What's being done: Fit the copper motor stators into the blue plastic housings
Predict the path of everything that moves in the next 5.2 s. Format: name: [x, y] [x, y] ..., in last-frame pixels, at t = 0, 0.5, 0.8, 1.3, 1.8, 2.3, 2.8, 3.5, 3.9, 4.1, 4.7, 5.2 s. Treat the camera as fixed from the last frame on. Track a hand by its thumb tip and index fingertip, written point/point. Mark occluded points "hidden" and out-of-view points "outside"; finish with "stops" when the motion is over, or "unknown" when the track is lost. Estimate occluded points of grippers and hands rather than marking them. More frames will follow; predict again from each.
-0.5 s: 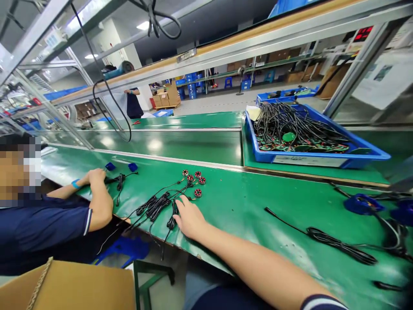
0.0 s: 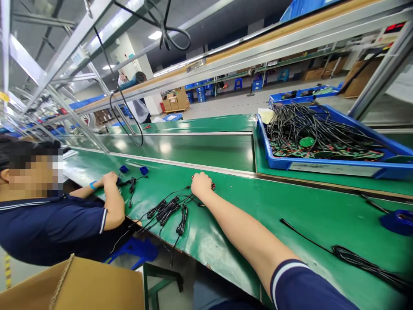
blue plastic housing: hidden hidden [199, 187] [244, 198] [271, 203] [270, 210] [277, 214] [274, 213] [277, 219] [284, 218] stops
copper stator with black cable: [196, 178] [198, 167] [297, 142] [270, 226] [287, 223] [289, 211] [284, 215] [276, 214] [278, 220] [284, 219] stops
right hand: [194, 182]/[197, 179] [199, 161]/[194, 165] [314, 141]/[292, 142] [262, 234]/[267, 225] [283, 229]/[283, 221] [286, 216]/[285, 205] [285, 222]/[278, 206] [300, 224]/[294, 222] [299, 218]/[293, 217] [301, 217]/[297, 219] [294, 215]/[303, 229] [292, 220]/[304, 234]

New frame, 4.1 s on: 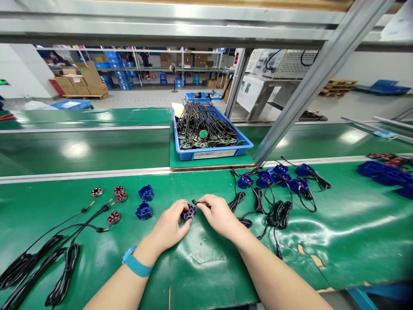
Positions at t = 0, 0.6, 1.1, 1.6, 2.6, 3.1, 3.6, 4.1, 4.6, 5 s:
blue plastic housing: [188, 212] [191, 212] [190, 213] [189, 212] [196, 211] [194, 212] [217, 191] [223, 186] stops
copper stator with black cable: [188, 213] [191, 212] [190, 213] [189, 212] [196, 212] [194, 213] [217, 188] [223, 185] stops
copper stator with black cable: [114, 217] [114, 217] [114, 217] [114, 217] [114, 217] [114, 217] [114, 217] [114, 217] [117, 221] [166, 225]
left hand: [190, 222]/[191, 213] [192, 220]/[194, 210] [193, 221]/[195, 210] [192, 218]/[191, 208] [196, 218]/[195, 209] [196, 220]/[193, 210] [141, 228]/[142, 222] [65, 240]/[64, 234] [84, 239]/[80, 246] [201, 247]/[204, 232]
right hand: [199, 205]/[197, 207] [193, 207]/[201, 215] [191, 213]/[202, 220] [191, 213]/[201, 216] [197, 208]/[195, 208] [193, 226]/[191, 208] [215, 197]/[219, 190] [196, 207]/[198, 198] [192, 214]/[190, 208] [199, 207]/[195, 212]

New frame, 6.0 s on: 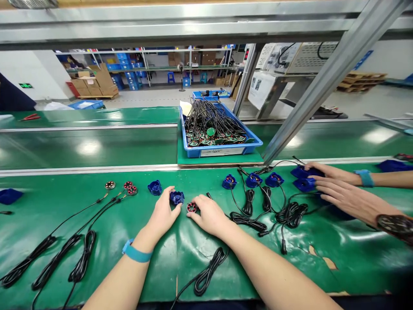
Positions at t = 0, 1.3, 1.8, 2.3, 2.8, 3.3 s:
blue plastic housing: [176, 198] [185, 208] [186, 207] [187, 206] [192, 211] [193, 209]
left hand: [179, 203]/[175, 188] [189, 214]/[190, 201] [190, 212]/[188, 198] [190, 211]/[190, 204] [194, 218]/[195, 203] [194, 217]/[192, 215]
right hand: [189, 215]/[192, 207] [191, 211]/[187, 202] [196, 208]/[195, 197] [201, 208]/[200, 211] [203, 200]/[201, 202] [202, 204]/[201, 202]

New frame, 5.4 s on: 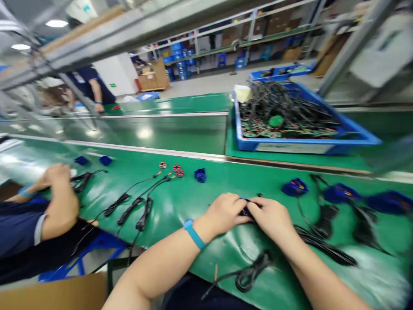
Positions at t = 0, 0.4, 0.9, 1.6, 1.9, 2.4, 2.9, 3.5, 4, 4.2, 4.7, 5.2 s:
blue plastic housing: [245, 209] [245, 202] [248, 199] [314, 194] [347, 192] stops
blue plastic housing: [200, 175] [200, 175] [200, 175] [200, 175] [200, 175] [208, 176] [226, 195] [232, 199] stops
copper stator with black cable: [246, 209] [245, 202] [248, 199] [316, 193] [350, 190] stops
copper stator with black cable: [179, 173] [179, 173] [179, 173] [190, 188] [241, 193] [264, 185] [261, 189] [240, 198] [237, 199] stops
left hand: [255, 222]/[245, 208] [243, 212]/[243, 198] [247, 217]/[245, 193] [187, 191]/[190, 190] [237, 197]/[238, 193] [211, 181]/[207, 169] [230, 201]/[226, 191] [233, 206]/[238, 192] [234, 206]/[237, 193] stops
right hand: [249, 202]/[243, 204] [244, 209]/[245, 195] [254, 204]/[252, 194] unknown

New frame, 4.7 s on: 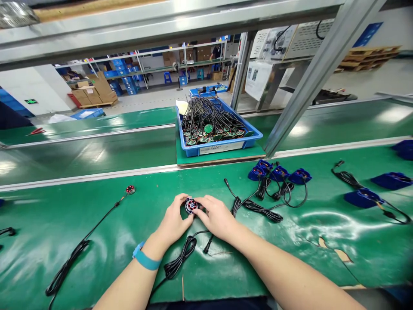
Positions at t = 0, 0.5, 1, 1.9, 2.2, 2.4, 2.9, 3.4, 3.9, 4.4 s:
left hand: [190, 213]/[189, 197] [191, 214]/[188, 198] [191, 210]/[194, 202] [189, 213]/[192, 199] [188, 215]/[192, 201] [189, 215]/[193, 201] [190, 218]/[193, 202] [188, 211]/[191, 204] [192, 211]/[189, 203] [195, 216]/[196, 204]
right hand: [195, 209]/[192, 202] [193, 215]/[192, 207] [200, 212]/[196, 198] [195, 229]/[189, 204] [196, 231]/[190, 205] [194, 232]/[190, 206] [192, 231]/[191, 213] [201, 207]/[202, 210] [200, 206]/[204, 205] [202, 201]/[205, 203]

